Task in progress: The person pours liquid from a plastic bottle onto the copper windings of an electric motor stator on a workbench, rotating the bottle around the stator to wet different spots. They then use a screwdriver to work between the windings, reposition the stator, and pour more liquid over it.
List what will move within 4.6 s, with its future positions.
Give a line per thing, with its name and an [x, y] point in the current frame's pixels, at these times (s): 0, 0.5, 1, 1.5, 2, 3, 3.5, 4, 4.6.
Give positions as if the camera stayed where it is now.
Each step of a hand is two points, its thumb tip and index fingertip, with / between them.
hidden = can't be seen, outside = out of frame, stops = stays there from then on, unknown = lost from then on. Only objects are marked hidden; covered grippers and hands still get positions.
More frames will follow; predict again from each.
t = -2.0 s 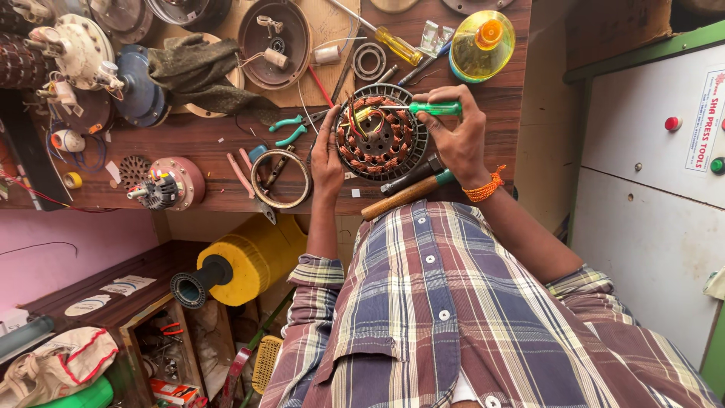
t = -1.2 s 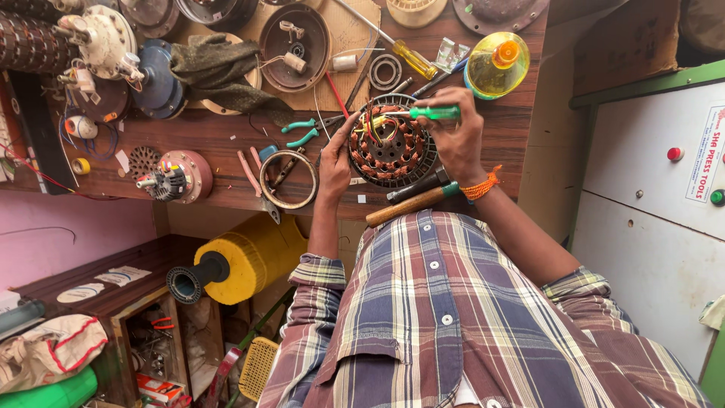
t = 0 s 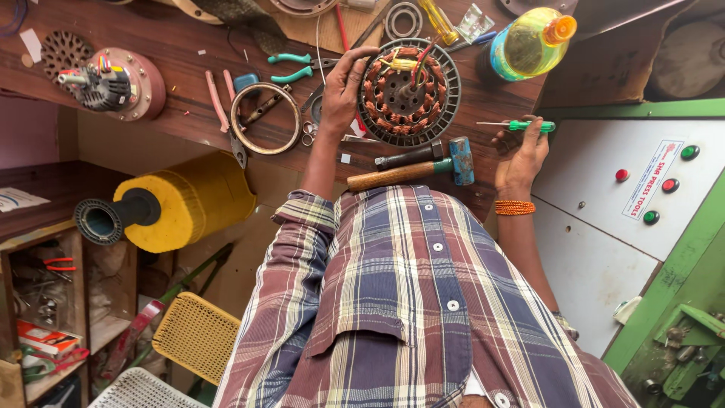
green-handled screwdriver: [518, 126] [500, 122] [475, 104] stops
copper-wound motor stator: [404, 94] [404, 92] [404, 92] [404, 92] [404, 92] [404, 92] [404, 92] [409, 93] [483, 125]
left hand: [363, 58]/[377, 48] [334, 57]/[346, 42] [373, 93]/[379, 74] [343, 74]/[349, 65] [345, 83]/[351, 73] [364, 89]/[368, 76] [355, 66]/[352, 52] [430, 97]/[428, 76] [462, 89]/[471, 73]
right hand: [540, 120]/[525, 118] [522, 106]/[507, 113] [496, 103]/[491, 121] [491, 120]/[490, 121] [490, 120]/[489, 122] [489, 122]/[488, 124] [489, 121]/[487, 123] [491, 122]/[488, 123] [590, 151]/[476, 94]

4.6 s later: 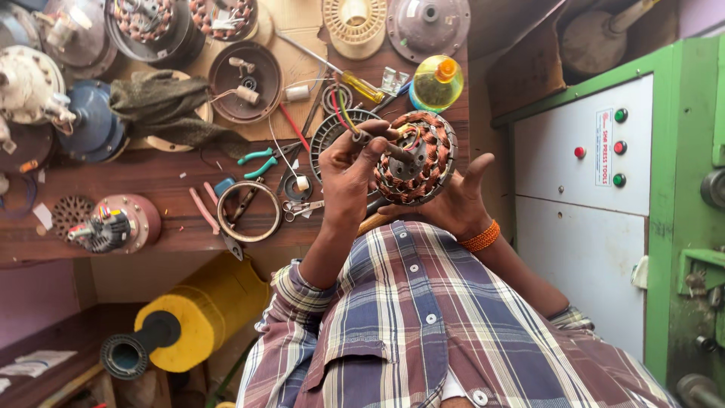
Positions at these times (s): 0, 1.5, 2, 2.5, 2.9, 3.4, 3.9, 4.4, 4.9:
copper-wound motor stator: [415, 158] [352, 155] [347, 155] [354, 153] [354, 153] [349, 153] [341, 158] [347, 153] [352, 150]
left hand: [380, 139]/[384, 124] [204, 258]/[206, 231] [206, 257]/[208, 231] [280, 192]/[284, 183] [310, 165]/[309, 153] [310, 149]/[316, 127] [316, 133]/[332, 111] [333, 134]/[329, 112] [338, 138]/[345, 129]
right hand: [494, 151]/[399, 136] [353, 199]/[317, 125] [349, 198]/[306, 137] [446, 118]/[508, 71] [405, 113]/[472, 50] [405, 110]/[462, 53] [400, 100]/[458, 53] stops

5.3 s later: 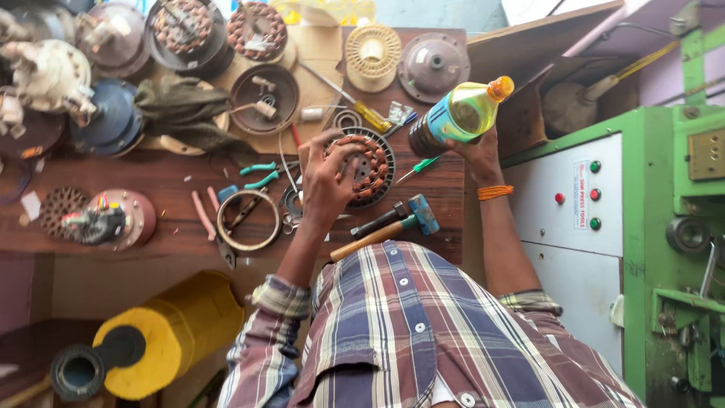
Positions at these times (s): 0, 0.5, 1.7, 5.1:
plastic bottle with orange cap: [455, 119] [448, 166] [439, 185] [454, 191]
left hand: [356, 164]/[360, 150] [427, 217]/[415, 144] [326, 144]/[333, 143] unknown
right hand: [443, 139]/[468, 95] [441, 196]/[464, 139] [425, 206]/[458, 156] [436, 216]/[474, 165]

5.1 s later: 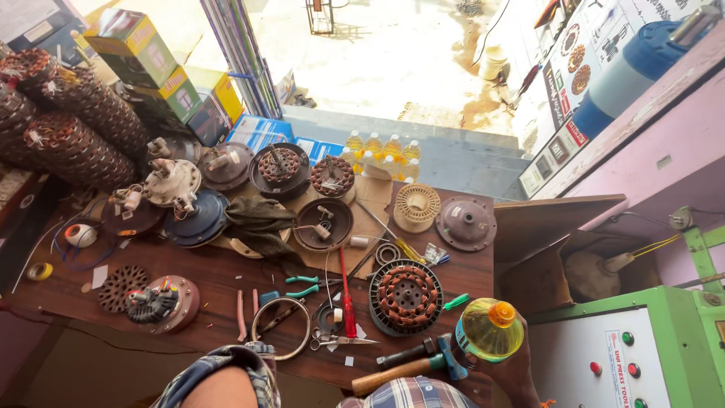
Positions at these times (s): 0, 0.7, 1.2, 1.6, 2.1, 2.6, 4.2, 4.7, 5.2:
plastic bottle with orange cap: [486, 332] [495, 334] [477, 344] [493, 343] [484, 338] [478, 344] [501, 298] [508, 326] [496, 333]
right hand: [467, 356]/[505, 310] [471, 356]/[505, 311] [455, 365]/[494, 318] [473, 363]/[505, 320] [462, 362]/[499, 314] [459, 368]/[490, 314] [482, 312]/[524, 281] [491, 336]/[527, 313] [479, 342]/[514, 317]

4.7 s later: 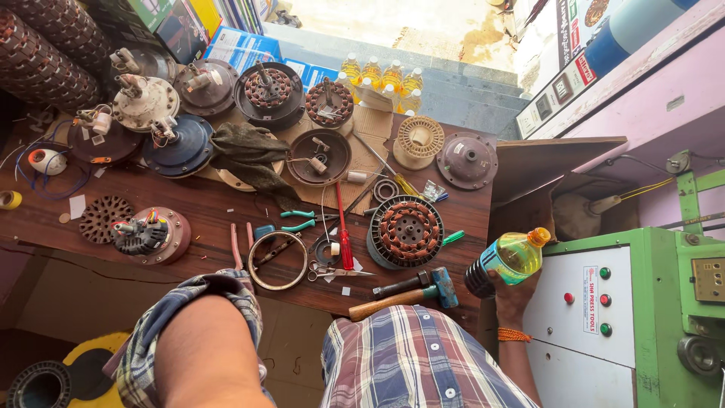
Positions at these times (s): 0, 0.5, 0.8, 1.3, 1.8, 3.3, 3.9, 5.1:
plastic bottle with orange cap: [505, 262] [492, 267] [494, 269] [496, 237] [480, 193] [469, 191] [480, 197] [479, 196]
right hand: [489, 271]/[524, 250] [476, 276]/[510, 254] [474, 278]/[504, 256] [476, 260]/[513, 214] [483, 216]/[470, 178] [470, 218]/[455, 175] [478, 222]/[467, 179] [479, 223]/[461, 179]

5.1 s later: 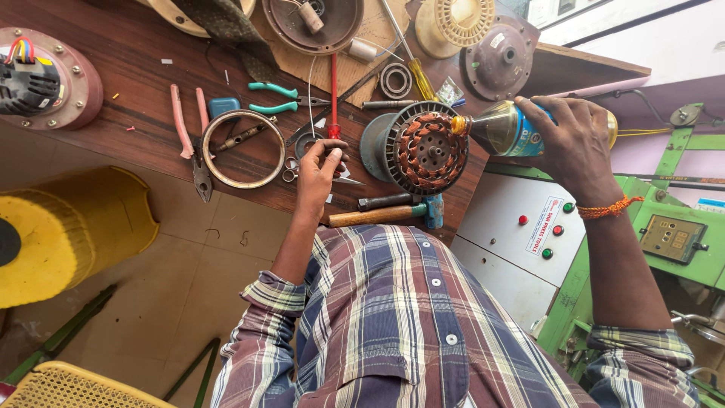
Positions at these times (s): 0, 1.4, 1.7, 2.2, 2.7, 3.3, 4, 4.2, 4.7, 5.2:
plastic bottle with orange cap: [530, 128] [532, 142] [533, 144] [531, 138] [530, 125] [531, 132] [534, 141] [534, 146] [535, 156] [535, 148]
right hand: [513, 159]/[518, 101] [516, 174]/[524, 110] [515, 175]/[525, 113] [521, 164]/[520, 109] [513, 160]/[515, 98] [514, 165]/[522, 104] [522, 167]/[523, 112] [520, 176]/[524, 117] [520, 189]/[527, 127] [517, 177]/[525, 120]

